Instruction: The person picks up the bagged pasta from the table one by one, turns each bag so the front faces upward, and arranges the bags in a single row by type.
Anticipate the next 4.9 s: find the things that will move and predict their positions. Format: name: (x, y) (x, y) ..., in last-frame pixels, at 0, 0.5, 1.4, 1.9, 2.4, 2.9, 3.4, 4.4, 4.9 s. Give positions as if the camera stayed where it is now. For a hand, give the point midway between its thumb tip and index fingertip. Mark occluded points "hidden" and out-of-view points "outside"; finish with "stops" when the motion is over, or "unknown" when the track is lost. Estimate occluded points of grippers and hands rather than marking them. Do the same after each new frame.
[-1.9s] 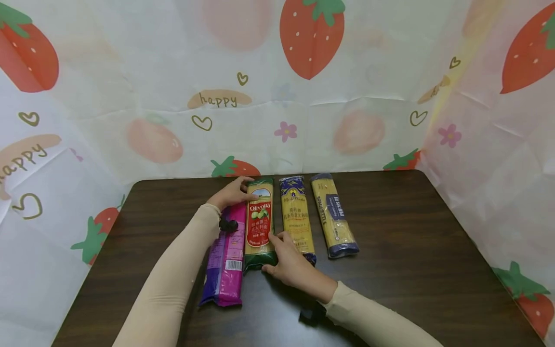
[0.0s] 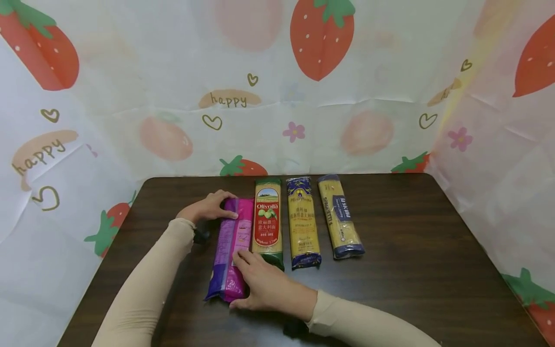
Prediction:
pink and purple spaghetti bag: (232, 247) (231, 246) (228, 249) (236, 242) (248, 236) (252, 233) (251, 227) (260, 225) (264, 224)
left hand: (237, 205) (237, 206) (229, 206) (228, 196) (231, 196) (235, 194) (237, 190) stops
right hand: (232, 271) (230, 273) (230, 273) (243, 264) (261, 256) (265, 253) (265, 248) (270, 241) (274, 235)

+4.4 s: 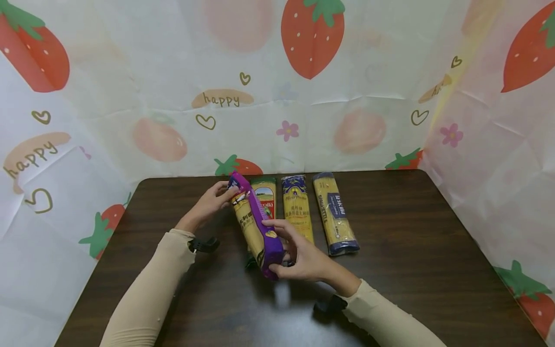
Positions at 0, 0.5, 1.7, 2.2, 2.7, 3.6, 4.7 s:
pink and purple spaghetti bag: (255, 224) (258, 222) (256, 218) (249, 215) (237, 219) (223, 221) (220, 224)
left hand: (236, 186) (234, 187) (227, 181) (229, 181) (226, 187) (222, 191) (222, 193)
right hand: (265, 239) (269, 234) (270, 233) (260, 232) (245, 236) (229, 238) (226, 241)

